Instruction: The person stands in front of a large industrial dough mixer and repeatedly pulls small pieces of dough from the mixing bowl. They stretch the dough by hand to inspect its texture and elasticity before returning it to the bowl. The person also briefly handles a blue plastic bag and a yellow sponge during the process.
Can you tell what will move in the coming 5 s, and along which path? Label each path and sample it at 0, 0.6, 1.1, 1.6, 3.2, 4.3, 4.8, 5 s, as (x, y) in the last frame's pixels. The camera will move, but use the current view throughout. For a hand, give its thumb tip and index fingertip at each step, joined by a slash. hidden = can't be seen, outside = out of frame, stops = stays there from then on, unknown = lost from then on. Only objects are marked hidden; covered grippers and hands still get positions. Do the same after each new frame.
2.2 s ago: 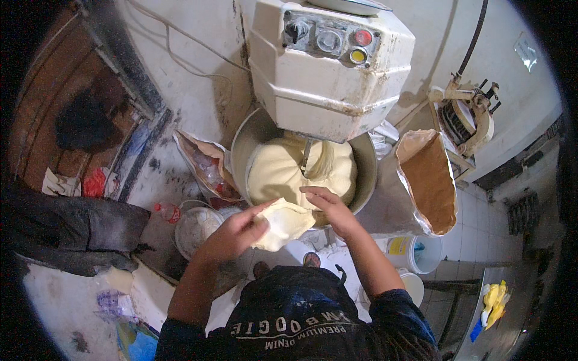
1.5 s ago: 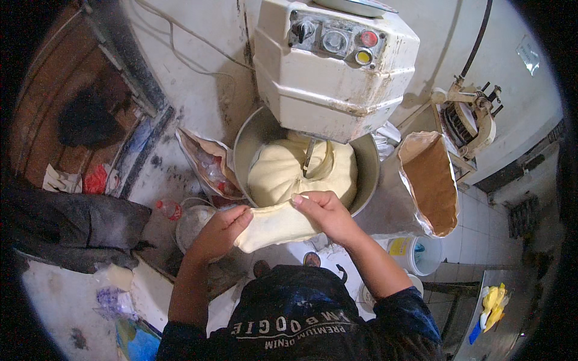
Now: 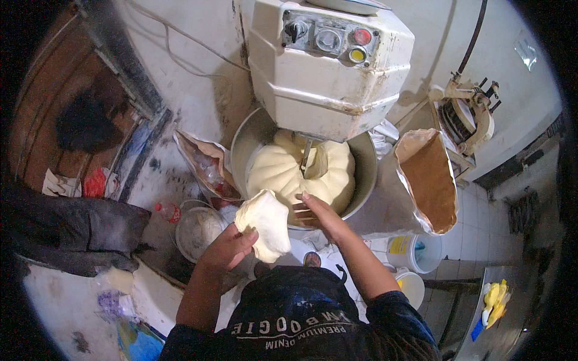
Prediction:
small piece of pale dough: (265, 224) (272, 219) (273, 220) (265, 227) (282, 210) (286, 212) (286, 201) (283, 199)
left hand: (254, 230)/(263, 213) (258, 221)/(261, 207) (251, 223)/(259, 219) (265, 227)/(265, 235) (240, 200)/(258, 198) (258, 217)/(268, 209) (264, 225)/(264, 206) (253, 217)/(247, 190)
right hand: (307, 196)/(294, 201) (291, 209)/(286, 206) (302, 204)/(293, 211) (300, 197)/(272, 195) (314, 191)/(297, 187) (317, 196)/(307, 182) (320, 204)/(316, 178) (316, 208)/(316, 177)

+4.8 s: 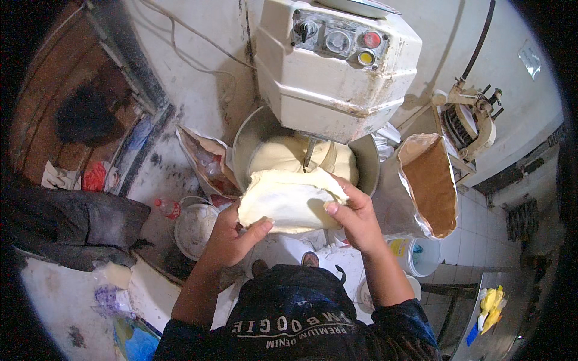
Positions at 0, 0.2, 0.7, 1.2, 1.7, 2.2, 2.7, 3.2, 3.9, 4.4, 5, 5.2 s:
small piece of pale dough: (291, 201) (288, 199) (290, 204) (292, 214) (294, 218) (295, 209) (296, 203) (297, 207) (301, 206) (300, 206) (299, 204) (294, 206)
left hand: (267, 224)/(267, 205) (257, 217)/(251, 189) (208, 209)/(262, 185) (197, 202)/(267, 193) (190, 204)/(267, 196) (191, 201)/(265, 195) (186, 198)/(257, 189) unknown
right hand: (325, 205)/(321, 179) (321, 209)/(322, 178) (328, 195)/(317, 174) (330, 205)/(322, 186) (335, 205)/(325, 189) (342, 192)/(334, 172) (345, 186)/(336, 166) (347, 187)/(337, 169) (357, 187)/(346, 167) (363, 181)/(344, 158) (355, 193)/(347, 162) (352, 192)/(348, 164)

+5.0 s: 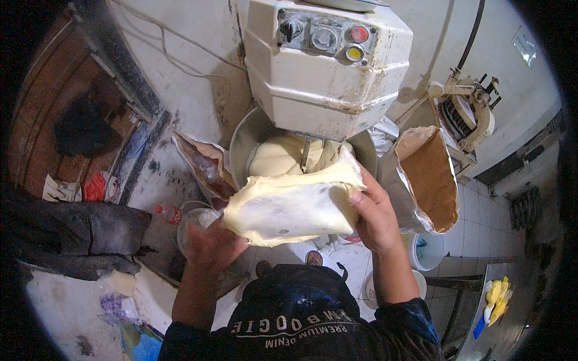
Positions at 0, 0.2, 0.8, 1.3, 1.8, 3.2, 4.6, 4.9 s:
small piece of pale dough: (293, 206) (287, 208) (295, 213) (292, 211) (297, 214) (246, 235) hidden hidden
right hand: (348, 193)/(339, 160) (346, 191)/(341, 162) (359, 183)/(345, 160) (358, 188)/(341, 166) (380, 187)/(351, 165) (258, 232)/(249, 220) (331, 178)/(330, 173) (304, 179)/(317, 166)

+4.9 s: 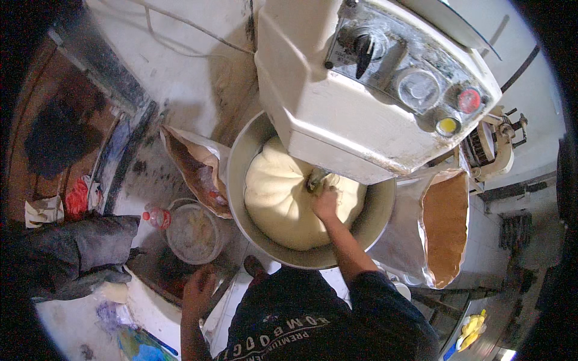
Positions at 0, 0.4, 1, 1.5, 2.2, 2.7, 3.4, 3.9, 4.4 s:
left hand: (213, 278)/(210, 271) (216, 282)/(212, 273) (209, 277)/(207, 269) (212, 282)/(209, 273) (215, 283)/(212, 276) (231, 270)/(230, 267) (221, 280)/(219, 273) (216, 289)/(215, 281) (214, 297)/(211, 291)
right hand: (309, 196)/(325, 181) (289, 202)/(296, 196) (287, 230)/(302, 208) (334, 224)/(338, 222) (285, 226)/(288, 220) (316, 232)/(325, 228) (311, 238)/(313, 224) (321, 225)/(326, 217) (297, 223)/(301, 223)

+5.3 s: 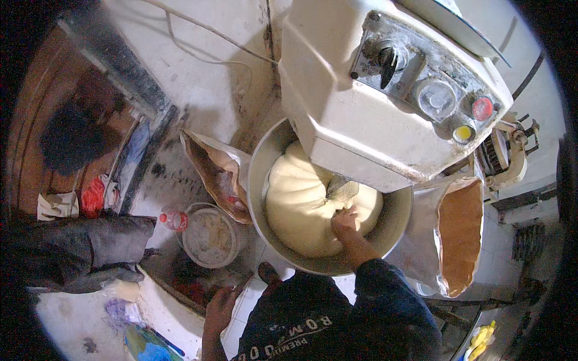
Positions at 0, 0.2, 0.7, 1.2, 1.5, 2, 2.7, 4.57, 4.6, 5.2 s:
left hand: (233, 296)/(230, 290) (232, 294)/(229, 290) (230, 294)/(226, 286) (227, 289)/(222, 283) (224, 298)/(221, 294) (224, 294)/(222, 287) (223, 292)/(218, 283) (230, 290)/(226, 283) stops
right hand: (336, 221)/(339, 211) (356, 224)/(356, 214) (350, 225)/(351, 221) (276, 214)/(279, 189) (278, 223)/(277, 202) (316, 246)/(314, 236) (343, 236)/(346, 233) (315, 223)/(319, 218) (319, 224)/(321, 221) (328, 224)/(329, 223)

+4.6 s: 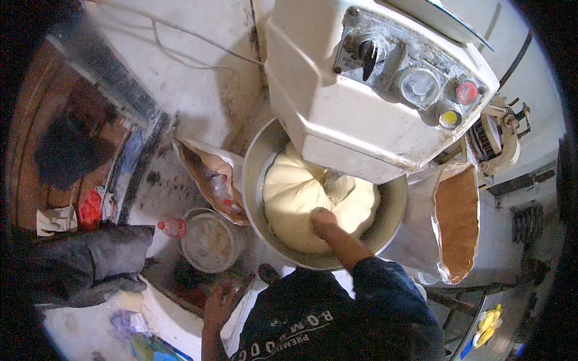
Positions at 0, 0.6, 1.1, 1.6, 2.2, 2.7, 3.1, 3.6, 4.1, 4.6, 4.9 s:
left hand: (232, 293)/(228, 286) (234, 293)/(229, 286) (231, 293)/(227, 288) (236, 294)/(232, 289) (230, 295)/(225, 287) (230, 285)/(225, 276) (243, 283)/(240, 280) (252, 298)/(246, 293) (263, 315)/(258, 311) outside outside
right hand: (316, 221)/(318, 218) (324, 221)/(325, 219) (304, 224)/(316, 205) (328, 232)/(330, 230) (322, 212)/(324, 202) (315, 206)/(314, 205) (301, 219)/(314, 211) (319, 231)/(318, 225) (294, 216)/(289, 199) (226, 281)/(213, 271) outside

